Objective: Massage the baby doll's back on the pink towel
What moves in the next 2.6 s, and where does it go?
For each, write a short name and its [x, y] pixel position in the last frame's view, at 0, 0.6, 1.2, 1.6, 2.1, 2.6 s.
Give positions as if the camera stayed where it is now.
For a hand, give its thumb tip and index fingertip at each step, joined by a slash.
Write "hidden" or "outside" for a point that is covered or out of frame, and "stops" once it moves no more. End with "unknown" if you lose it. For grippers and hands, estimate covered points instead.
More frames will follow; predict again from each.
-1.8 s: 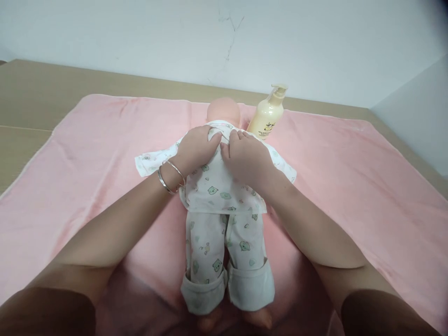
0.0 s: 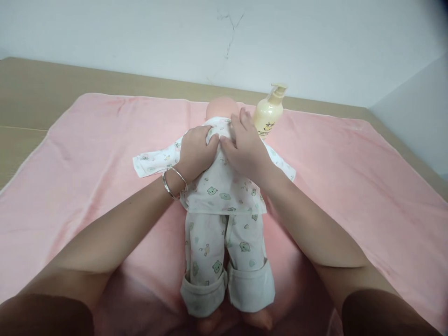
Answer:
left hand: [215, 135]/[216, 139] [214, 136]/[208, 144] [214, 136]/[211, 144] [230, 119]/[228, 106] [240, 54]/[260, 76] [232, 62]/[270, 73]
right hand: [225, 136]/[226, 117] [228, 139]/[221, 126] [238, 131]/[224, 121] [278, 102]/[278, 62] [259, 110]/[265, 76] [262, 100]/[261, 83]

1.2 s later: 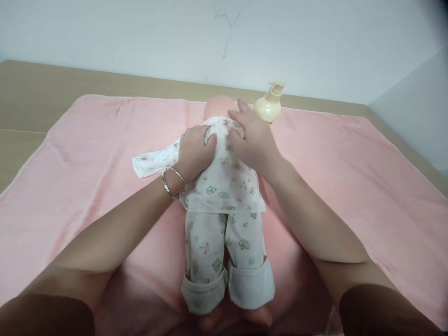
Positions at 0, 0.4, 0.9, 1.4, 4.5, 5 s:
left hand: [212, 135]/[210, 144] [227, 119]/[226, 105] [236, 53]/[257, 75] [228, 61]/[267, 72] unknown
right hand: [235, 130]/[222, 120] [275, 100]/[273, 60] [256, 109]/[262, 75] [259, 99]/[258, 82] [150, 161]/[162, 35] unknown

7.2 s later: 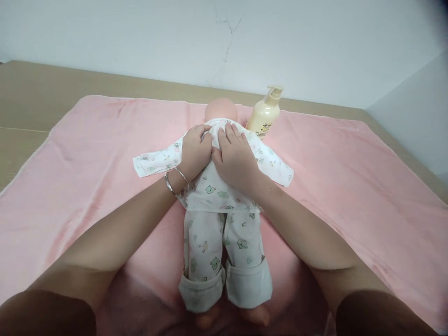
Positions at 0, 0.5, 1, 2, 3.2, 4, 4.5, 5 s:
left hand: [207, 137]/[215, 131] [206, 136]/[214, 130] [213, 137]/[213, 130] [218, 142]/[217, 149] [215, 132]/[213, 143] [216, 132]/[213, 142] [216, 140]/[213, 147] [218, 132]/[211, 142]
right hand: [217, 148]/[218, 129] [217, 140]/[227, 125] [221, 139]/[228, 130] [228, 136]/[227, 140] [227, 138]/[224, 145] [227, 136]/[227, 131] [227, 136]/[227, 131] [225, 142]/[226, 142]

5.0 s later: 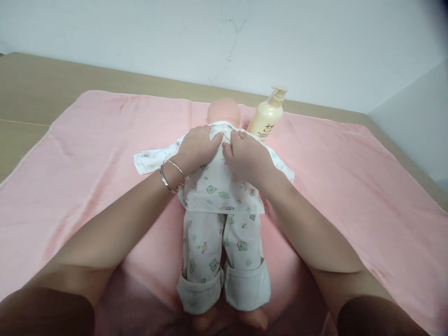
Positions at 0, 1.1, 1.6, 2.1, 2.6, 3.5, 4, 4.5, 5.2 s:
left hand: [220, 132]/[213, 142] [218, 134]/[214, 144] [218, 134]/[214, 143] [218, 134]/[214, 143] [215, 139]/[214, 147] [220, 144]/[216, 147] [219, 136]/[213, 145] [221, 141]/[215, 142] [218, 132]/[214, 143]
right hand: [227, 142]/[228, 142] [226, 142]/[227, 144] [225, 139]/[227, 135] [225, 139]/[227, 135] [226, 137]/[228, 132] [227, 136]/[229, 138] [227, 138]/[231, 137] [228, 136]/[229, 138] [226, 138]/[224, 134]

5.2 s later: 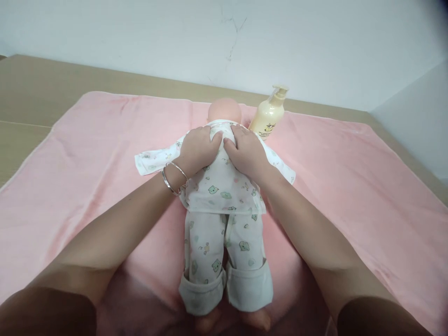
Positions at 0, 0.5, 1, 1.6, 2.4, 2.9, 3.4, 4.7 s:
left hand: [219, 132]/[214, 143] [219, 132]/[214, 143] [218, 133]/[215, 142] [218, 132]/[215, 143] [217, 138]/[215, 146] [216, 146]/[217, 151] [220, 134]/[216, 141] [235, 118]/[238, 112]
right hand: [227, 137]/[225, 134] [227, 138]/[225, 132] [227, 138]/[225, 132] [227, 137]/[225, 132] [227, 139]/[227, 136] [232, 133]/[231, 138] [228, 137]/[229, 136] [277, 93]/[281, 55]

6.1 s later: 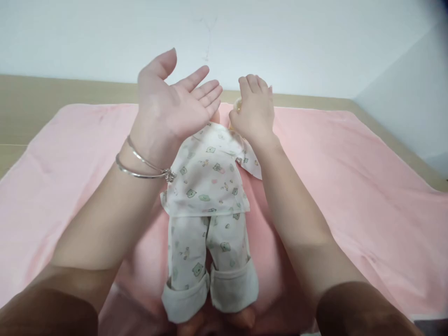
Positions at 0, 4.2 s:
left hand: [177, 60]/[210, 70] [167, 88]/[205, 111]
right hand: [235, 109]/[231, 82] [146, 119]/[168, 92]

